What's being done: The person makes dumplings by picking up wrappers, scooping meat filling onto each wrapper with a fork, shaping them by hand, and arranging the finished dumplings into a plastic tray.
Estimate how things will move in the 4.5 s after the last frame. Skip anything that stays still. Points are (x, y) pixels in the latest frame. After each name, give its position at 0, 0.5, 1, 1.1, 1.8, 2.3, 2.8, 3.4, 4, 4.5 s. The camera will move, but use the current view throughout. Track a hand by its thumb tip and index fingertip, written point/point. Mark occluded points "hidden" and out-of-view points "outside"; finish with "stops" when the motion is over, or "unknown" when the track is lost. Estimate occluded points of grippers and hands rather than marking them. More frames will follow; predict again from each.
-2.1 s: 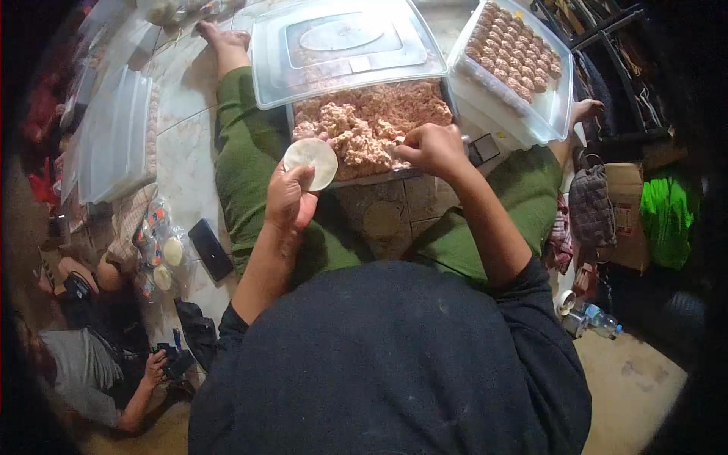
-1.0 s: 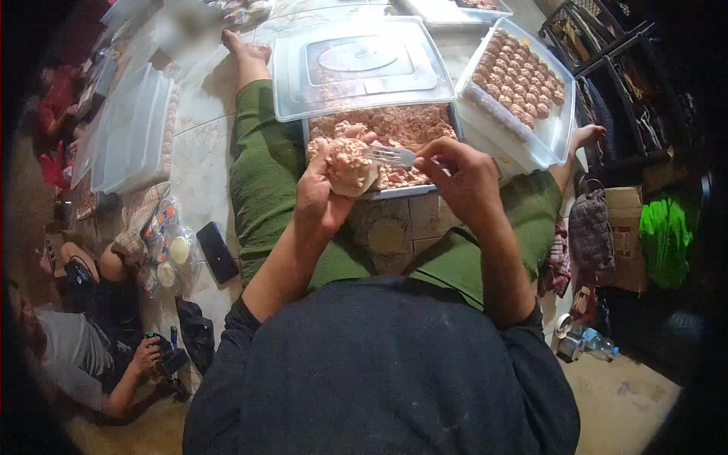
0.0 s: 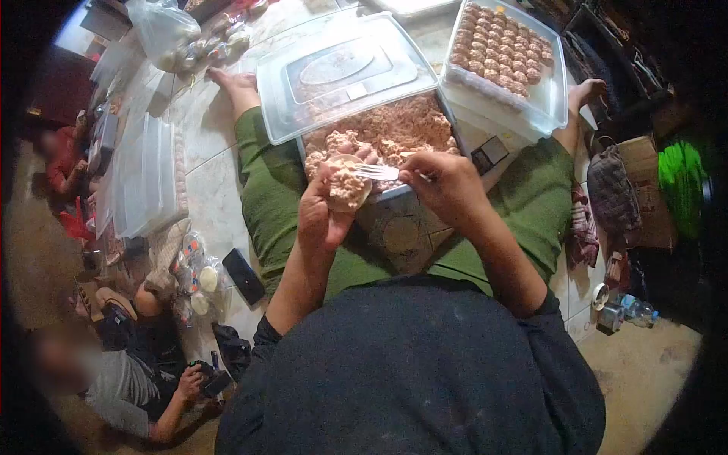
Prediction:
metal fork: (391, 174) (384, 170) (383, 187) (399, 161) (413, 131) (398, 211) (379, 199) (397, 180) (369, 190) (382, 179)
round dumpling wrapper with meat filling: (346, 184) (343, 183) (344, 179) (345, 184) (361, 177) (366, 202) (349, 196) (362, 178) (344, 198) (345, 187)
left hand: (318, 157)/(352, 145) (273, 166)/(347, 144) (272, 167)/(346, 144) (277, 166)/(349, 148) (381, 206)/(352, 126) (400, 217)/(355, 129) (401, 199)/(345, 136) (393, 194)/(302, 143) (398, 201)/(305, 133) (386, 193)/(270, 138)
right hand: (405, 174)/(412, 168) (394, 174)/(398, 170) (391, 190)/(396, 178) (399, 178)/(402, 164) (397, 159)/(383, 161) (383, 205)/(367, 183) (371, 213)/(365, 207) (387, 194)/(372, 184) (372, 213)/(369, 210) (379, 195)/(375, 193)

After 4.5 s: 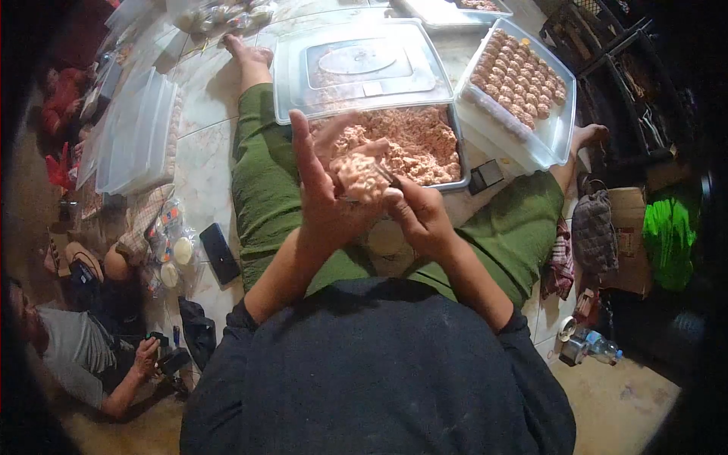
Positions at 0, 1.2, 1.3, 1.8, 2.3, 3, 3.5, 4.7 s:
metal fork: (392, 180) (374, 191) (368, 192) (395, 182) (416, 140) (418, 172) (381, 178) (368, 189)
round dumpling wrapper with meat filling: (363, 180) (349, 183) (346, 184) (359, 191) (353, 186) (353, 190) (344, 190) (344, 188)
left hand: (401, 194)/(295, 113) (373, 185)/(367, 175) (370, 186)/(360, 175) (374, 187)/(366, 172) (381, 193)/(368, 165) (386, 198)/(373, 182) (372, 184)/(354, 170) (368, 193)/(356, 163)
right hand: (387, 195)/(381, 191) (389, 201)/(388, 183) (382, 202)/(381, 184) (410, 194)/(409, 178) (421, 146)/(414, 139) (434, 184)/(429, 167) (408, 189)/(394, 172) (394, 199)/(382, 187)

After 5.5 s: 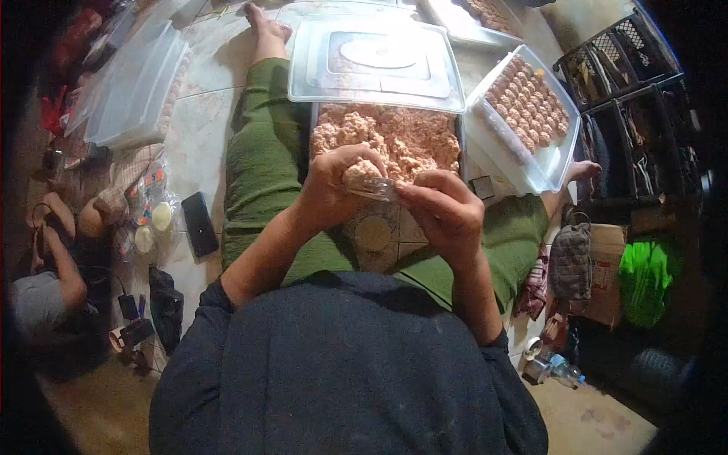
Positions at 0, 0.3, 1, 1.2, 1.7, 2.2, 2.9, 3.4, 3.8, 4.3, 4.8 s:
metal fork: (387, 190) (403, 178) (386, 188) (390, 185) (397, 177) (422, 140) (389, 194) (420, 172) (399, 182) (388, 184) (389, 183)
left hand: (385, 192)/(379, 172) (382, 188)/(367, 129) (387, 185)/(383, 161) (381, 196)/(379, 171) (383, 184)/(375, 167) (390, 178)/(358, 112) (389, 199)/(380, 181) (389, 187)/(351, 109) (389, 195)/(383, 171) (383, 188)/(378, 162) (391, 194)/(387, 172)
right hand: (408, 197)/(406, 183) (419, 187)/(415, 175) (409, 197)/(401, 182) (414, 197)/(408, 184) (415, 194)/(410, 179) (436, 157)/(428, 143) (409, 206)/(408, 190) (430, 184)/(429, 171) (410, 196)/(407, 182) (408, 196)/(406, 179) (401, 197)/(402, 181)

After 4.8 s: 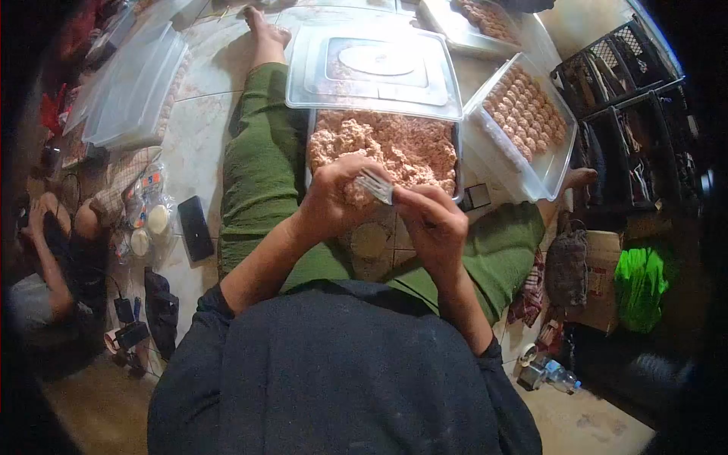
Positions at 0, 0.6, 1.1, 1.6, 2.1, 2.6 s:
metal fork: (386, 192) (400, 185) (387, 193) (387, 195) (391, 187) (416, 163)
left hand: (387, 203)/(384, 181) (388, 205)/(377, 181) (385, 196)/(364, 124) (378, 200)/(370, 180) (383, 188)/(351, 114) (378, 196)/(369, 140)
right hand: (397, 206)/(398, 190) (414, 196)/(413, 180) (400, 207)/(397, 190) (405, 205)/(404, 191) (409, 215)/(402, 193) (424, 191)/(423, 164)

